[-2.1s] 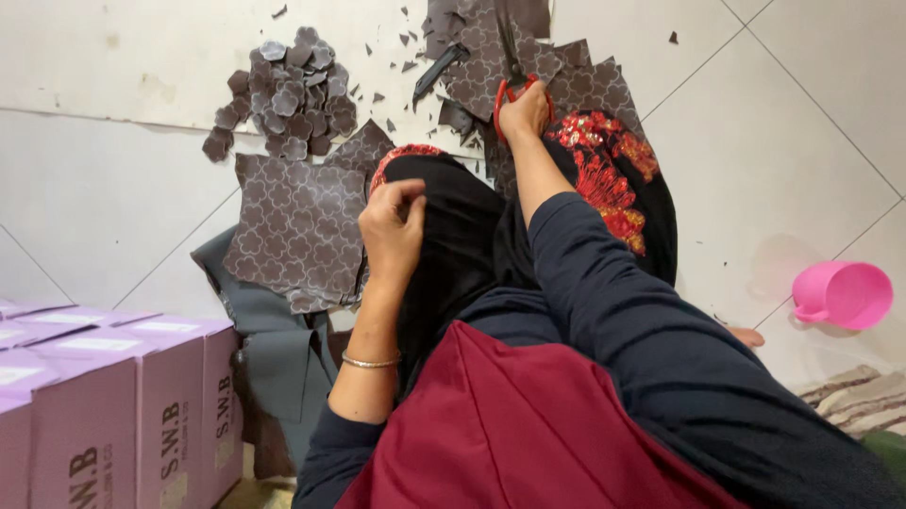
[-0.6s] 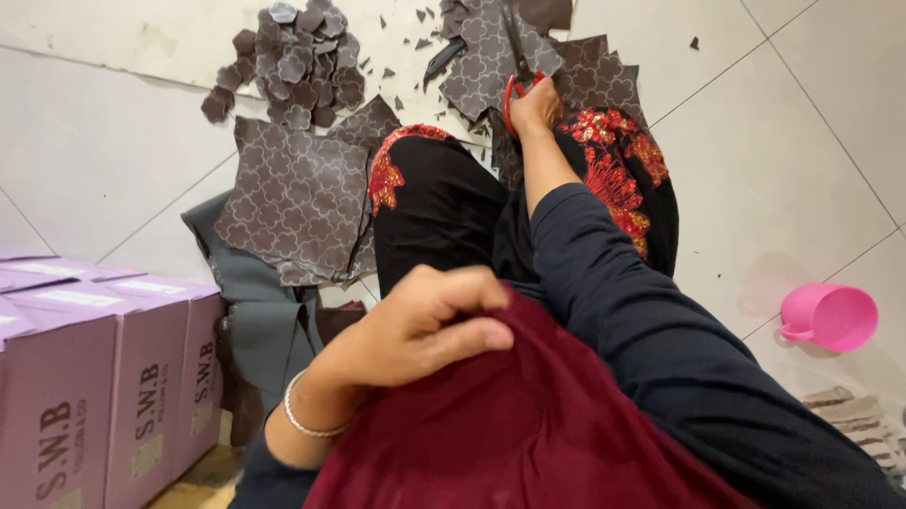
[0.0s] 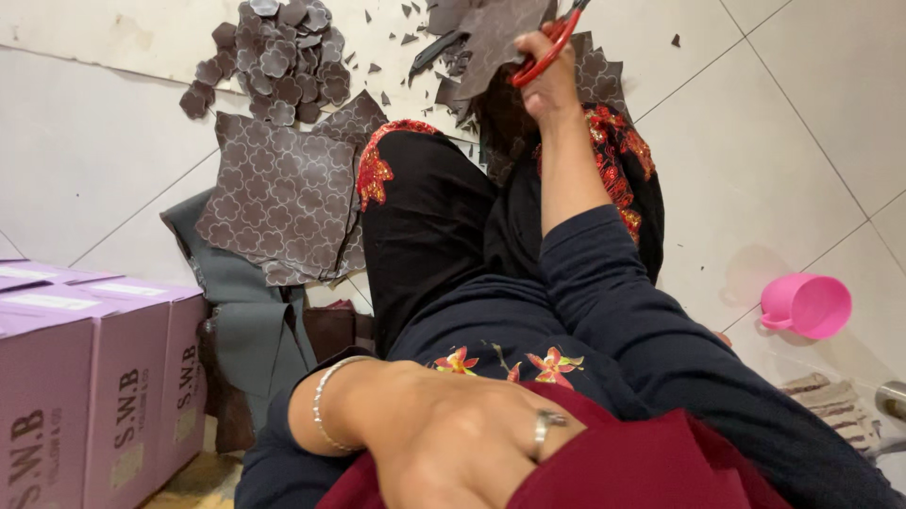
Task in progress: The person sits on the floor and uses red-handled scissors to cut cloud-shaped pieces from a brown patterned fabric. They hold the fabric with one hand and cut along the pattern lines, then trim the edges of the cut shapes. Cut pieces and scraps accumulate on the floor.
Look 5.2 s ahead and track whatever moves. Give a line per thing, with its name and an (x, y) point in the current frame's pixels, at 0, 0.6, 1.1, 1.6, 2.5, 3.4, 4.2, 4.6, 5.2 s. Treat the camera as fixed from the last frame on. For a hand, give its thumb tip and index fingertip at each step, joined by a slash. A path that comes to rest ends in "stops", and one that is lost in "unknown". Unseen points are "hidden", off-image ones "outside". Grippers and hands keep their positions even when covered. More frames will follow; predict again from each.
red-handled scissors: (571, 14) (741, 15) (897, 80) outside (641, 240) (662, 239) (712, 215) (716, 211) (648, 226)
brown flower-patterned fabric sheet: (498, 40) (555, 87) (594, 169) (645, 248) (390, 196) (433, 222) (474, 248) (479, 221) (467, 188)
left hand: outside/(471, 492) (482, 266)/(482, 205) (454, 217)/(492, 203) (500, 310)/(516, 234) (501, 265)/(518, 228) (501, 260)/(515, 259) (430, 312)/(451, 294) (379, 283)/(395, 267) (522, 282)/(516, 242)
right hand: (511, 9)/outside (675, 41)/outside (754, 158)/(774, 114) (765, 241)/(788, 220) (598, 290)/(594, 249) (595, 265)/(602, 245) (614, 249)/(650, 226) (604, 244)/(650, 221) (547, 239)/(590, 231)

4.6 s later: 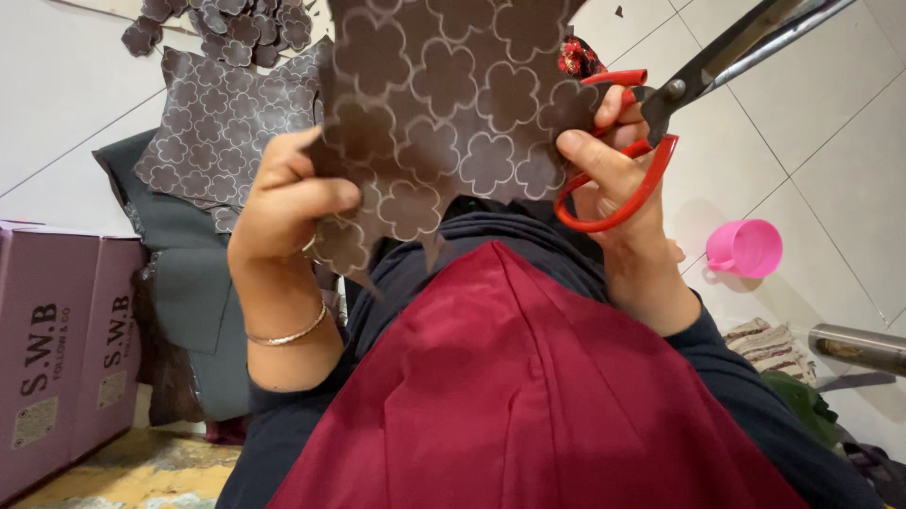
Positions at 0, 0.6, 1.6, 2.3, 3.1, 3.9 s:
red-handled scissors: (665, 96) (605, 130) (568, 167) (555, 219) (553, 218) (549, 224)
brown flower-patterned fabric sheet: (446, 113) (434, 82) (351, 95) (356, 106) (376, 108) (373, 108)
left hand: (342, 196)/(360, 179) (489, 187)/(482, 144) (429, 131)/(423, 116) (432, 136)/(425, 125) (442, 146)/(432, 117) (453, 151)/(450, 143)
right hand: (566, 144)/(607, 116) (511, 155)/(552, 140) (538, 203)/(539, 183) (534, 247)/(554, 239) (530, 256)/(570, 245) (531, 263)/(553, 248)

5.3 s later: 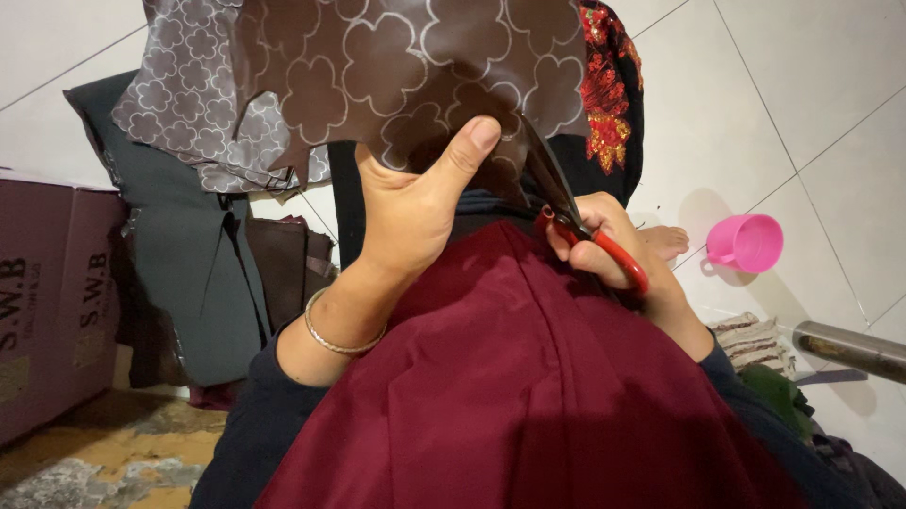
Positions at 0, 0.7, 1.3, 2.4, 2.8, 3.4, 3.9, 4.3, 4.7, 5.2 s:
red-handled scissors: (565, 209) (562, 205) (558, 203) (561, 198) (566, 196) (570, 192) (579, 187) (588, 198) (639, 227) (632, 236)
brown flower-patterned fabric sheet: (403, 68) (385, 69) (387, 73) (408, 65) (416, 66) (423, 73) (450, 62) (493, 82) (496, 88) (457, 100)
left hand: (484, 130)/(488, 131) (480, 131)/(478, 117) (484, 124)/(477, 109) (482, 118)/(477, 110) (486, 126)/(489, 126) (491, 155)/(513, 140) (495, 158)/(496, 148) (482, 187)/(486, 127) (386, 152)/(446, 148) (509, 174)/(521, 156)
right hand: (585, 262)/(574, 254) (577, 257)/(570, 250) (558, 246)/(576, 246) (573, 246)/(562, 243) (574, 245)/(560, 236) (588, 238)/(551, 237) (603, 236)/(556, 245) (626, 241)/(577, 229) (640, 245)/(579, 235) (610, 230)/(572, 237)

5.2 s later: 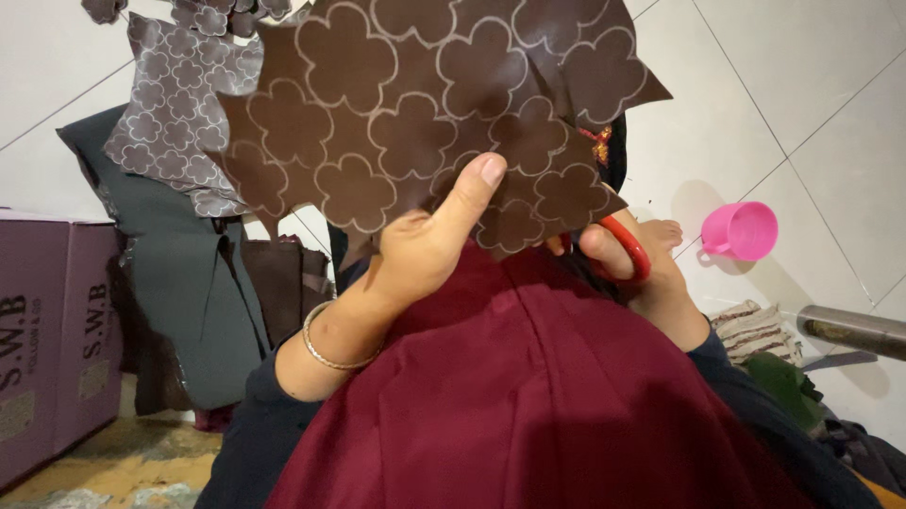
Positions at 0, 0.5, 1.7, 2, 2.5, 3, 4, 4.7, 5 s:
red-handled scissors: (612, 233) (614, 240) (613, 243) (613, 243) (613, 243) (611, 240) (617, 126) (659, 120) (648, 129)
brown flower-patterned fabric sheet: (432, 113) (441, 123) (442, 133) (442, 133) (442, 136) (436, 133) (445, 128) (468, 123) (499, 84)
left hand: (488, 181)/(500, 162) (508, 188)/(518, 171) (518, 187)/(537, 176) (518, 189)/(534, 178) (519, 192)/(537, 178) (503, 208)/(512, 174) (417, 173)/(427, 159) (425, 224)/(448, 214) (490, 214)/(521, 165)
right hand: (588, 229)/(555, 238) (585, 226)/(549, 220) (547, 179)/(518, 144) (545, 180)/(515, 138) (548, 189)/(518, 137) (574, 232)/(547, 177) (572, 179)/(554, 140) (586, 131)/(571, 119) (566, 139)/(567, 103)

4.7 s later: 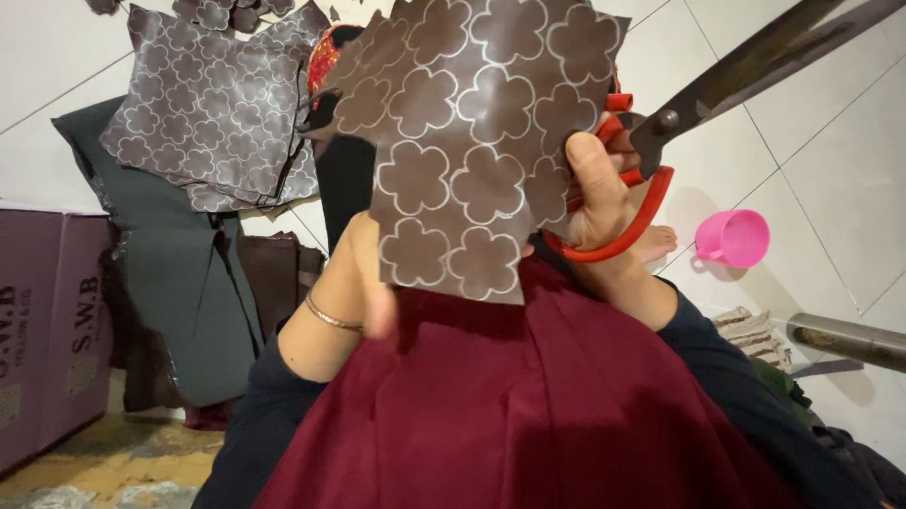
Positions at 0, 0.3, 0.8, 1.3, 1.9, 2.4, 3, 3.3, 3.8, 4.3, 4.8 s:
red-handled scissors: (654, 130) (643, 139) (567, 181) (555, 210) stops
brown flower-patterned fabric sheet: (467, 127) (499, 91) (410, 81) (425, 96) (439, 112) (443, 113) (439, 115) (443, 114) (452, 116) (451, 119) (461, 120)
left hand: (422, 226)/(445, 217) (488, 218)/(519, 170) (459, 137)/(467, 124) (481, 181)/(489, 149) (502, 169)/(511, 162) (504, 180)/(513, 168) (504, 197)/(512, 178) (499, 182)/(494, 182) (508, 195)/(507, 182) (505, 189)/(489, 191) (510, 197)/(495, 205)
right hand: (583, 139)/(569, 127) (563, 146)/(565, 111) (553, 224)/(545, 194) (549, 261)/(548, 228) (549, 266)/(556, 240) (560, 267)/(569, 243) (563, 262)/(579, 237) (565, 260)/(582, 241) (566, 259)/(572, 239) (584, 261)/(575, 242) (588, 261)/(573, 248)

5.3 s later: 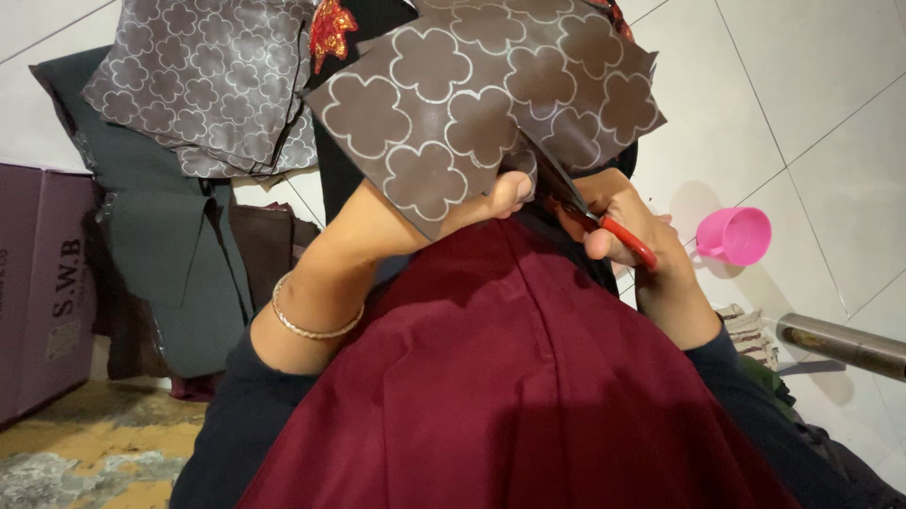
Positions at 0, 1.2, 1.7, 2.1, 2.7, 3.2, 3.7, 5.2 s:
red-handled scissors: (573, 201) (573, 187) (571, 187) (566, 181) (566, 180) (577, 181) (626, 154) (558, 191)
brown flower-patterned fabric sheet: (486, 99) (470, 67) (473, 52) (474, 39) (476, 40) (461, 38) (423, 8) (423, 8)
small brown flower-shaped fabric piece: hidden hidden hidden hidden hidden hidden (507, 85) (520, 135)
left hand: (525, 186)/(517, 166) (491, 155)/(487, 152) (495, 150)/(488, 141) (488, 144)/(486, 130) (481, 140)/(469, 138) (471, 74)/(467, 45) (494, 76)/(511, 54) (535, 142)/(519, 148)
right hand: (606, 248)/(594, 231) (578, 237)/(577, 224) (587, 228)/(590, 232) (574, 224)/(580, 225) (575, 217)/(592, 223) (589, 226)/(556, 200) (608, 186)/(584, 175) (589, 246)/(521, 196)

